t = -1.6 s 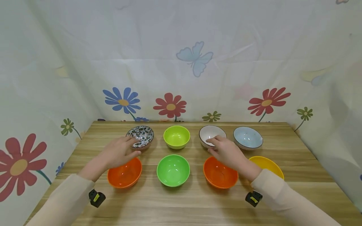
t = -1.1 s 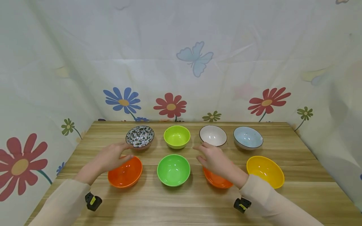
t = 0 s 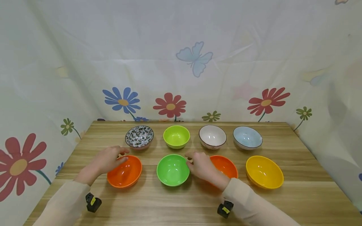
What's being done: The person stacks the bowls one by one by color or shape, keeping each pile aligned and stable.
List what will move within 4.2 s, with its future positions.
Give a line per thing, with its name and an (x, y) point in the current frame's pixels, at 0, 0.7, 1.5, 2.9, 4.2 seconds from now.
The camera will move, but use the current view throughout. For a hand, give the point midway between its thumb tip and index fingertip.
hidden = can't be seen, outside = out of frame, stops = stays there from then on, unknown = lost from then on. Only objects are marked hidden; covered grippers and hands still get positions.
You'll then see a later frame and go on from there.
orange plastic bowl: (124, 172) (124, 172) (125, 172) (144, 157) (170, 164)
left hand: (133, 155) (131, 156) (129, 156) (149, 141) (172, 148)

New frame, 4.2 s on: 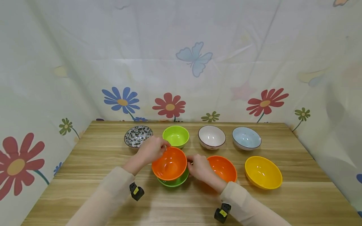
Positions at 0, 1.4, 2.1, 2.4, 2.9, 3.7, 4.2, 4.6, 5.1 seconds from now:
left hand: (171, 148) (173, 152) (174, 153) (174, 153) (174, 153) (174, 153) (167, 151) (163, 153) (163, 156)

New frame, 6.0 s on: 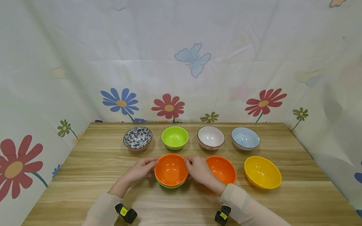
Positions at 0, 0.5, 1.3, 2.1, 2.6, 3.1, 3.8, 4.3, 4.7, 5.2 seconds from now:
right hand: (187, 160) (187, 160) (186, 157) (191, 153) (202, 152) (211, 154) (221, 155) (224, 157) (227, 159) (228, 160)

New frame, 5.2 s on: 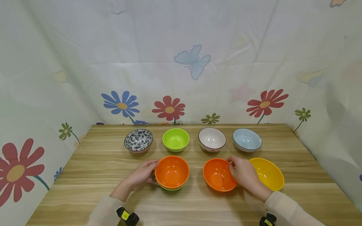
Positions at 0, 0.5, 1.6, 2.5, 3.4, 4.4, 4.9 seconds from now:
orange plastic bowl: (221, 175) (220, 175) (216, 170) (207, 161) (193, 158) (179, 164) (175, 167)
right hand: (229, 162) (230, 162) (225, 156) (216, 147) (201, 143) (189, 148) (185, 151)

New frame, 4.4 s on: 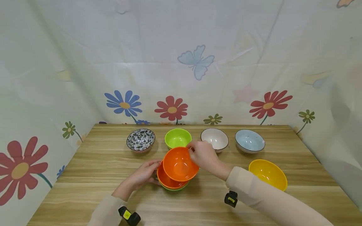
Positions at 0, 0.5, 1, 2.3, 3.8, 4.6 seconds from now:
orange plastic bowl: (181, 164) (177, 167) (175, 168) stops
right hand: (191, 148) (188, 151) (186, 153) (186, 154) stops

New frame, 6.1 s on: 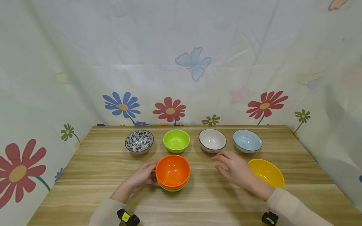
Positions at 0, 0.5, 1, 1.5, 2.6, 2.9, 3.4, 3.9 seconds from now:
right hand: (215, 162) (229, 158) (241, 158) (256, 159) (268, 162) (270, 163) (272, 164) (273, 165)

